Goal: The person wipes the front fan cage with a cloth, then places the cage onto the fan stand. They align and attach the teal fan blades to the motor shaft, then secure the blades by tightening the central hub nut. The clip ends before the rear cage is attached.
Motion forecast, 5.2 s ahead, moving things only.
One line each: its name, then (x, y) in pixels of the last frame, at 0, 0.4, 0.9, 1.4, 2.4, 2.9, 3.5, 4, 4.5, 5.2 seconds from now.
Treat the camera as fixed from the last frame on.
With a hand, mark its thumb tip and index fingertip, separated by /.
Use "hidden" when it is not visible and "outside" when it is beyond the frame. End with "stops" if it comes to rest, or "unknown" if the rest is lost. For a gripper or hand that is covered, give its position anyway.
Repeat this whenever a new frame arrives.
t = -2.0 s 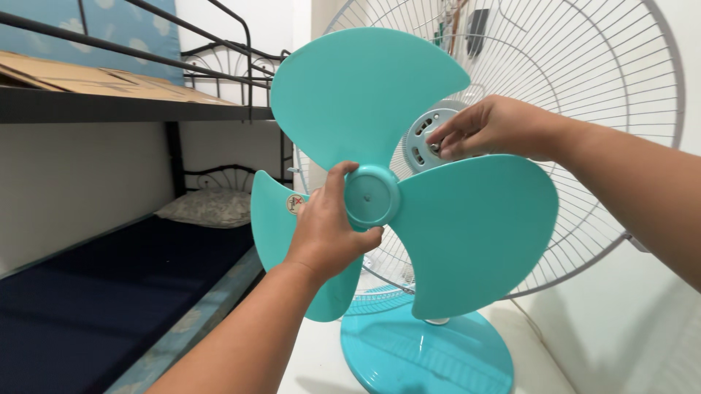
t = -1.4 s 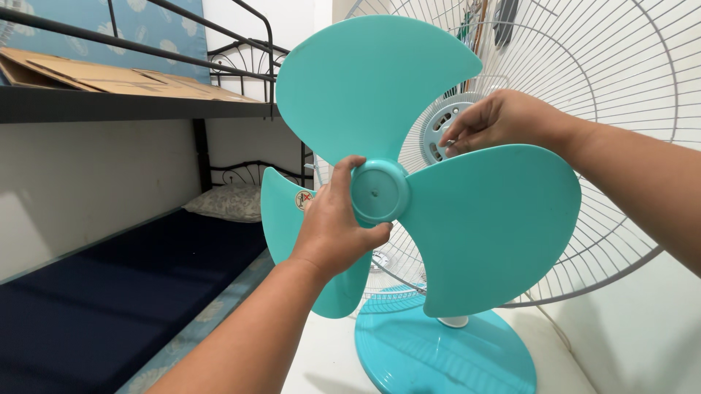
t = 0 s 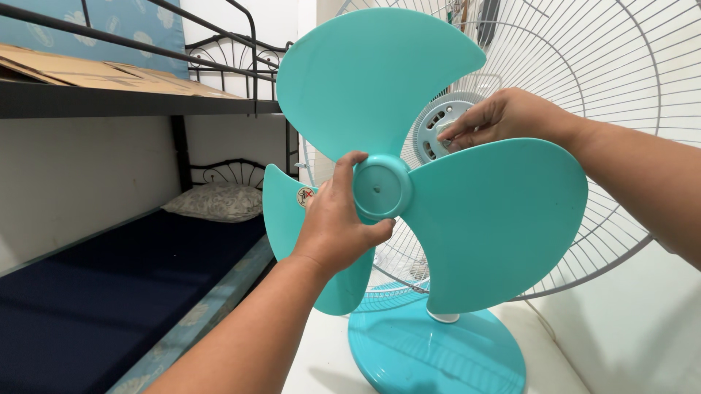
teal three-blade fan propeller: (380, 188) (382, 188) (391, 186) (393, 179) (384, 164) (418, 159) (409, 160) (405, 157) (406, 153) (414, 141)
left hand: (387, 226)/(362, 156) (390, 225)/(365, 155) (398, 226)/(375, 154) (399, 218)/(377, 139) (408, 207)/(350, 137) (446, 197)/(381, 135) (432, 187)/(370, 136) (431, 184)/(371, 133) (431, 181)/(387, 136) (441, 168)/(382, 120)
right hand: (458, 152)/(445, 140) (461, 152)/(446, 142) (486, 121)/(473, 128) (480, 176)/(495, 149) (473, 180)/(494, 165) (512, 175)/(527, 160) (502, 148)/(514, 166) (474, 149)/(450, 157) (454, 142)/(428, 150) (471, 142)/(438, 151)

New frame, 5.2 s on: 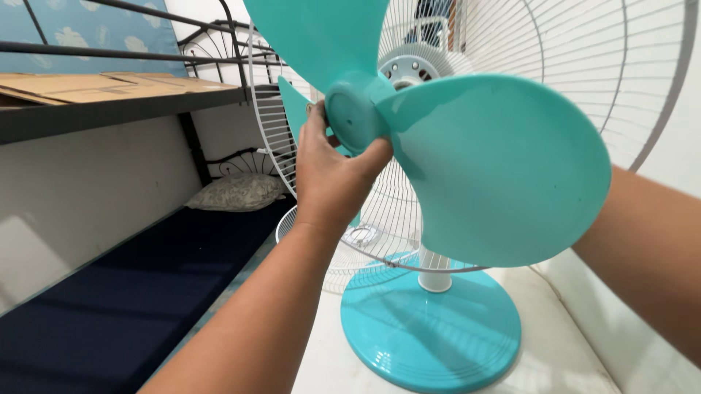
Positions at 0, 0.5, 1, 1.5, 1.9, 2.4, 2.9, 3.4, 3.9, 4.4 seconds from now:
teal three-blade fan propeller: (358, 115) (357, 115) (362, 121) (364, 121) (376, 118) (380, 121) stops
left hand: (386, 141)/(325, 96) (388, 143)/(320, 100) (389, 150)/(321, 101) (394, 146)/(334, 103) (407, 141)/(342, 98) (413, 145)/(341, 101) (408, 153)/(340, 109) (414, 158)/(347, 109) (411, 159)/(344, 107) (409, 157)/(341, 102)
right hand: (426, 106)/(396, 122) (436, 100)/(401, 117) (469, 74)/(423, 100) (531, 40)/(482, 62) (485, 76)/(475, 79) (433, 115)/(450, 92) (389, 136)/(419, 97) (387, 132)/(408, 115) (391, 136)/(416, 122) (388, 134)/(409, 122)

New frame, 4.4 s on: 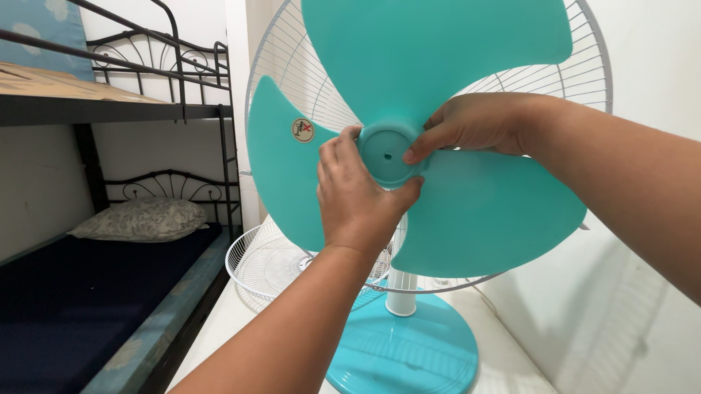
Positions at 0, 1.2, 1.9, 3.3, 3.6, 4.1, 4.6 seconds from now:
teal three-blade fan propeller: (390, 154) (393, 152) (394, 149) (401, 144) (401, 145) (395, 145) (392, 151)
left hand: (416, 183)/(356, 130) (419, 181)/(361, 128) (419, 180)/(361, 125) (424, 178)/(372, 117) (424, 181)/(369, 116) (391, 167)/(350, 128) (349, 199)/(337, 193)
right hand: (405, 162)/(410, 153) (407, 161)/(413, 146) (409, 156)/(420, 150) (416, 148)/(420, 151) (415, 149)/(420, 153) (406, 152)/(433, 147) (413, 161)/(439, 131)

